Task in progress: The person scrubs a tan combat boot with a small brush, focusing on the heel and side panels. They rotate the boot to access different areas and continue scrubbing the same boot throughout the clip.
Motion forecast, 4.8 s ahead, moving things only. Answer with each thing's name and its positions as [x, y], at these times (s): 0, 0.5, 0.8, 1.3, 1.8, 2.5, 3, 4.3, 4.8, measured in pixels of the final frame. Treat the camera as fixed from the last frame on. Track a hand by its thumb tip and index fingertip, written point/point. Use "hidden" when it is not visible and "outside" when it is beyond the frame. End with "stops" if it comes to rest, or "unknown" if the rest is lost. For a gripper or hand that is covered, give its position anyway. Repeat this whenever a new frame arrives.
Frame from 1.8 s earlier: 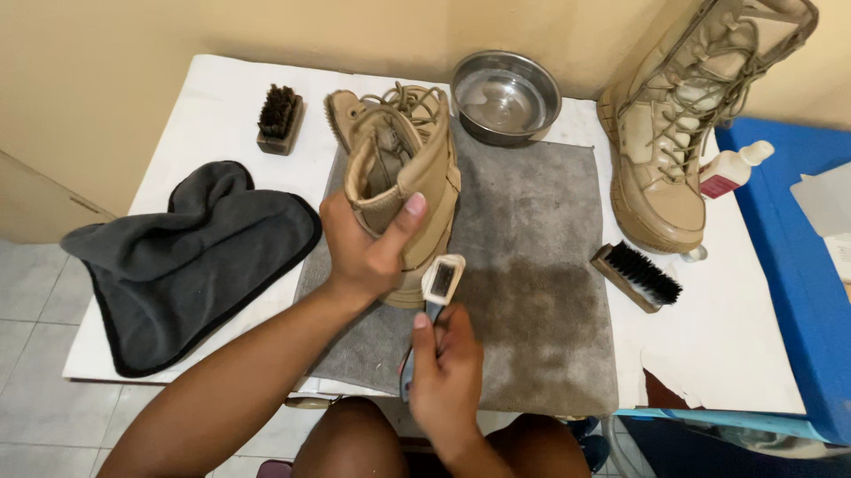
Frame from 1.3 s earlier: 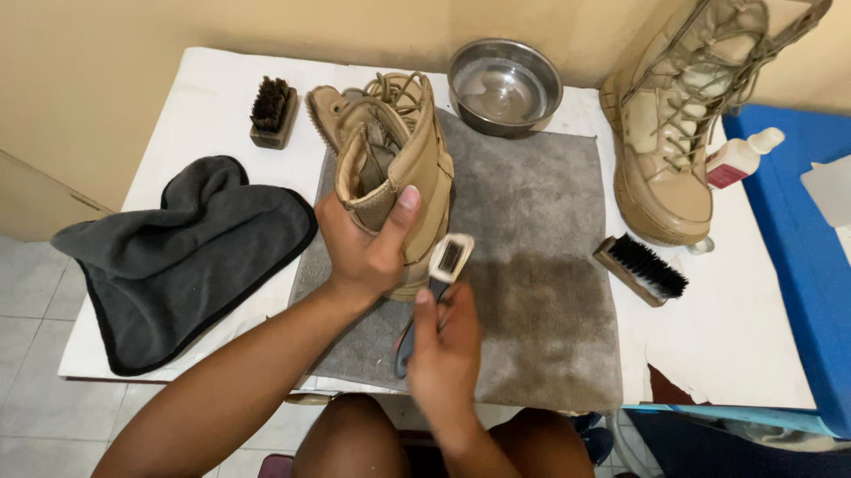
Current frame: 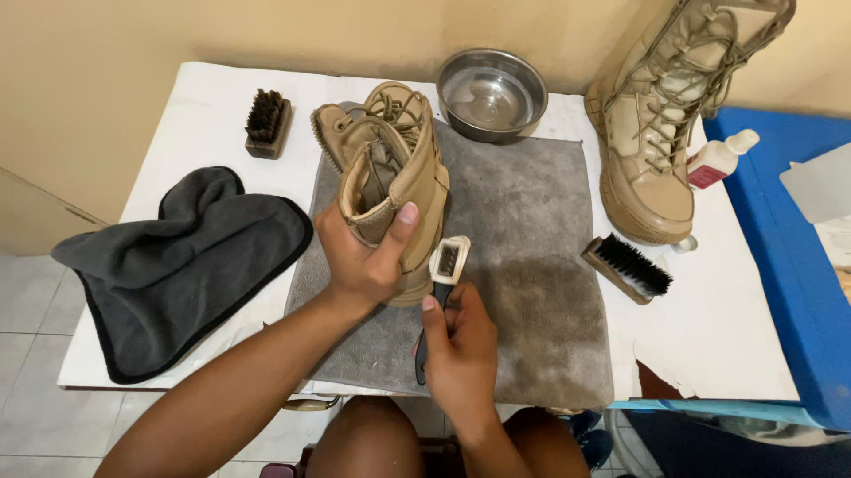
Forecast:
small white-headed brush with black handle: [440, 293] [433, 299] [430, 308] [479, 302] [493, 301] [481, 302] [494, 298] [437, 279] [424, 317]
right hand: [429, 298]/[439, 316] [418, 303]/[427, 317] [416, 312]/[424, 330] [479, 307]/[468, 325] [489, 298]/[483, 351] [494, 301]/[462, 333] [496, 297]/[471, 329] [439, 269]/[430, 278] [417, 310]/[409, 320]

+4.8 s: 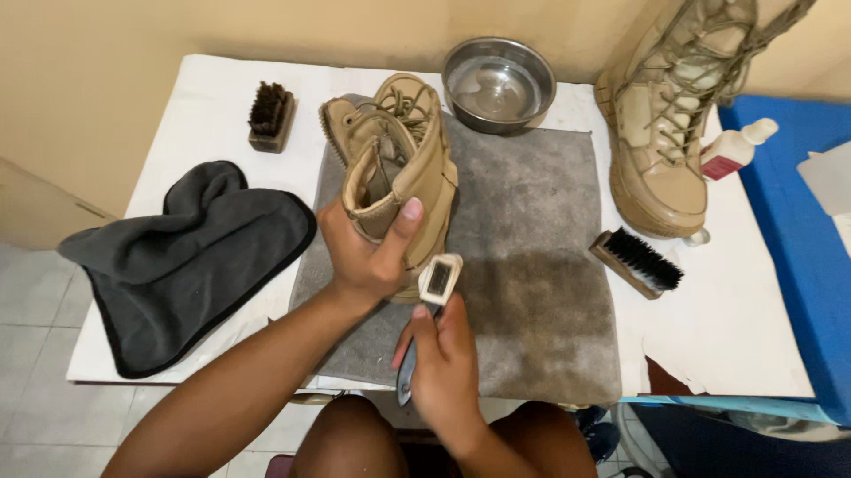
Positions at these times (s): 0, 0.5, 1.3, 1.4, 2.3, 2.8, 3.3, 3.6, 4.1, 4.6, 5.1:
small white-headed brush with black handle: [428, 312] [439, 276] [424, 316] [433, 302] [433, 303] [432, 308] [444, 283] [435, 303] [442, 280] [448, 271] [439, 307]
left hand: [414, 201]/[390, 156] [412, 196]/[386, 150] [412, 201]/[379, 149] [414, 201]/[384, 149] [416, 202]/[385, 158] [419, 207]/[387, 158] [426, 199]/[397, 179] [425, 199]/[397, 182] [419, 202]/[385, 155] [420, 199]/[401, 179] [425, 198]/[392, 175]
right hand: [421, 305]/[413, 315] [434, 266]/[427, 274] [412, 309]/[411, 318] [423, 295]/[420, 304] [423, 296]/[418, 298] [423, 300]/[415, 301] [439, 277]/[429, 279] [428, 295]/[420, 298] [434, 268]/[431, 273] [442, 256]/[433, 269] [432, 297]/[421, 307]

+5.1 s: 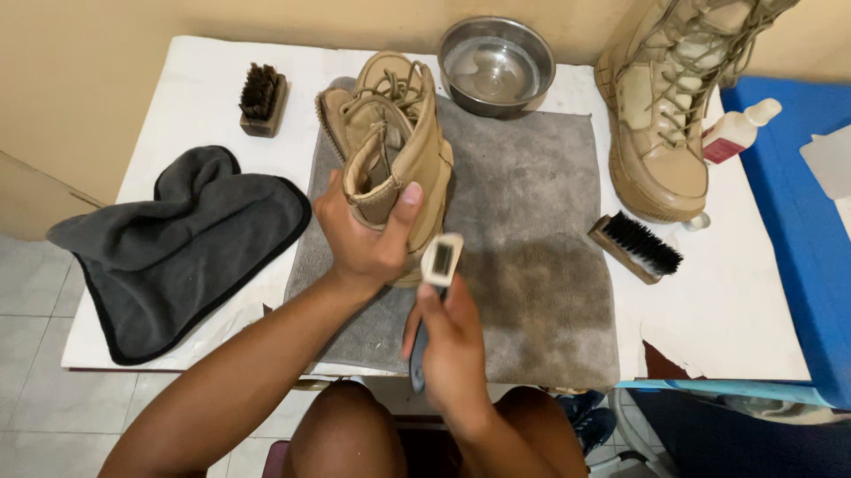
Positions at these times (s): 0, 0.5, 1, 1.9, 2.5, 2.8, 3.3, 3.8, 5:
small white-headed brush with black handle: [433, 295] [435, 288] [439, 274] [436, 278] [430, 298] [427, 303] [437, 309] [472, 241] [471, 296]
left hand: [417, 182]/[385, 160] [421, 190]/[392, 188] [424, 187]/[393, 185] [416, 187]/[400, 190] [418, 190]/[403, 182] [414, 185]/[402, 172] [408, 179]/[397, 173] [373, 168]/[370, 144] [406, 188]/[375, 138]
right hand: [427, 285]/[416, 295] [428, 278]/[418, 286] [431, 263]/[422, 268] [423, 265]/[418, 273] [417, 293]/[412, 288] [413, 297]/[408, 292] [424, 307]/[420, 317] [415, 247]/[458, 235] [470, 288]/[483, 248]

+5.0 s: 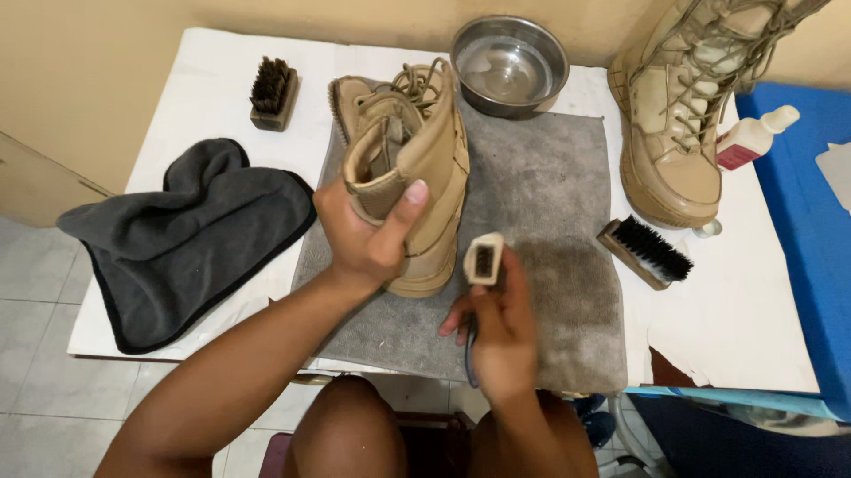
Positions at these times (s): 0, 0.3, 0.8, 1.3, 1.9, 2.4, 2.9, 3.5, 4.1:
small white-headed brush with black handle: [479, 295] [466, 297] [456, 298] [453, 289] [447, 307] [446, 301] [448, 305] [487, 291] [478, 236]
left hand: [417, 185]/[387, 133] [433, 196]/[404, 192] [432, 187]/[400, 174] [447, 186]/[398, 183] [450, 199]/[412, 187] [448, 194]/[409, 202] [441, 192]/[405, 201] [443, 193]/[405, 201] [409, 161]/[400, 164]
right hand: [478, 287]/[492, 247] [463, 288]/[499, 236] [456, 281]/[466, 236] [453, 269]/[477, 229] [446, 287]/[463, 249] [447, 281]/[466, 247] [442, 286]/[461, 245] [478, 284]/[518, 227] [412, 279]/[473, 234]

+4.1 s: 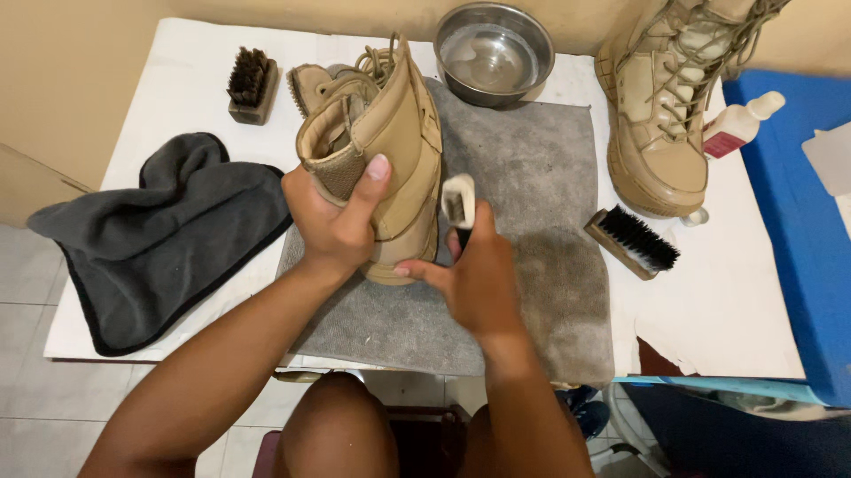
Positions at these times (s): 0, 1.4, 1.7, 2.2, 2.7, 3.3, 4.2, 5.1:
tan combat boot: [384, 157] [351, 143] [363, 154] [355, 163] [453, 170] [441, 175] [474, 147] [527, 141]
small white-headed brush with black handle: [463, 228] [477, 254] [480, 243] [601, 215] [684, 242] [501, 233] [573, 227] [601, 231]
left hand: [383, 152]/[376, 155] [316, 111]/[322, 97] [338, 154]/[328, 126] [225, 108]/[234, 58] [375, 102]/[414, 90] [376, 115]/[415, 105] [475, 22]/[496, 62] [621, 51]/[580, 83]
right hand: [396, 273]/[457, 226] [454, 269]/[459, 235] [476, 247]/[464, 213] [592, 232]/[637, 201] [728, 301]/[688, 207] [541, 224]/[479, 224] [598, 222]/[551, 218] [597, 204]/[570, 222]

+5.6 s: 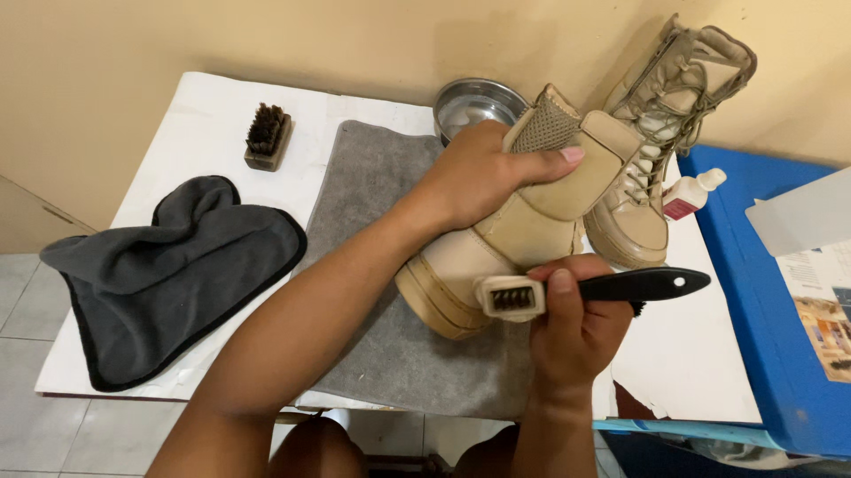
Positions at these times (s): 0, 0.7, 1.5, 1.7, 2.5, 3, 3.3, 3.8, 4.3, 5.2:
small white-headed brush with black handle: [578, 289] [589, 288] [592, 286] [579, 288] [574, 291] [587, 280] [582, 282] [582, 288] [555, 291] [582, 287]
left hand: [593, 154]/[561, 174] [590, 150]/[560, 173] [587, 151]/[557, 169] [585, 152]/[556, 164] [589, 149]/[560, 162] [578, 144]/[559, 157] [580, 144]/[559, 151] [588, 148]/[564, 163] [580, 154]/[560, 165] [583, 157]/[564, 164]
right hand: [562, 267]/[544, 282] [588, 267]/[554, 275] [581, 268]/[543, 275] [570, 269]/[541, 277] [549, 269]/[527, 279] [587, 265]/[554, 268] [573, 261]/[548, 274] [568, 264]/[542, 271] [528, 270]/[507, 286] [570, 267]/[541, 282]

